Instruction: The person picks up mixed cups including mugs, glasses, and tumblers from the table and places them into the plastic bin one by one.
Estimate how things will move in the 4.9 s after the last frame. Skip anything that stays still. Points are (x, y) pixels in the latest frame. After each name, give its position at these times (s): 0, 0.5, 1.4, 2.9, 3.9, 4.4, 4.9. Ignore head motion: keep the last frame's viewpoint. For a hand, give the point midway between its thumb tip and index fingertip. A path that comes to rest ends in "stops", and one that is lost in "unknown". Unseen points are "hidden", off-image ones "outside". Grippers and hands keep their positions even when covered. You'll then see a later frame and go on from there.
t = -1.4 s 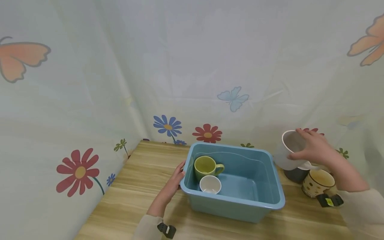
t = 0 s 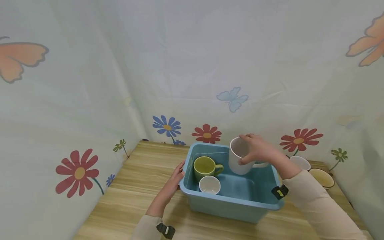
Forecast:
tall white mug: (241, 156) (233, 162) (230, 171) (226, 176) stops
right hand: (233, 148) (225, 156) (223, 166) (219, 172) (233, 148) (263, 145) (298, 158)

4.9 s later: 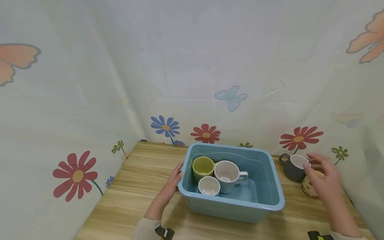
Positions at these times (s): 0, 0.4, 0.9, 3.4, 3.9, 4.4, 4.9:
cream patterned mug: (312, 185) (312, 185) (312, 185) hidden hidden hidden (312, 157)
right hand: (298, 157) (311, 167) (321, 177) unknown

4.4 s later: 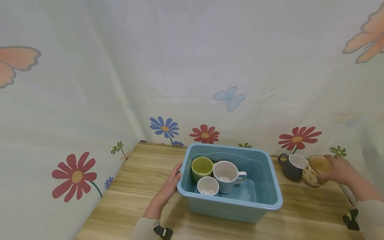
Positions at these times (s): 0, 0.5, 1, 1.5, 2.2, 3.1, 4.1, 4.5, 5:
cream patterned mug: hidden (309, 155) (280, 155) (254, 175) (250, 180) (248, 178) (245, 183) stops

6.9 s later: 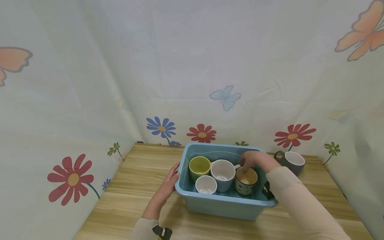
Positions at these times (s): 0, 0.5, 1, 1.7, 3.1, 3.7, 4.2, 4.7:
right hand: (237, 167) (237, 155) (260, 142) (289, 147) (286, 159) (285, 162) (288, 158) unknown

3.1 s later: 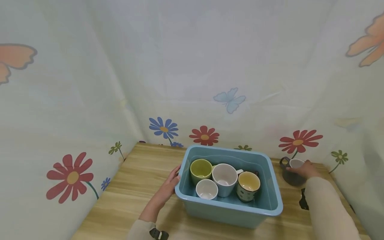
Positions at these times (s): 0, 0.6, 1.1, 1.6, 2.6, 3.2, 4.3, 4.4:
dark gray mug: (295, 173) (294, 173) (297, 173) (293, 169) (280, 156) (257, 169) (238, 190) (239, 191)

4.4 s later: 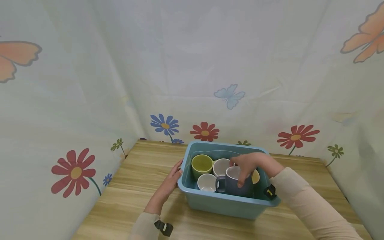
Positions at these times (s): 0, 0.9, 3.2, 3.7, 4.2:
dark gray mug: (239, 181) (238, 184) (238, 191) stops
right hand: (229, 176) (228, 181) (232, 187) (230, 182) (233, 168)

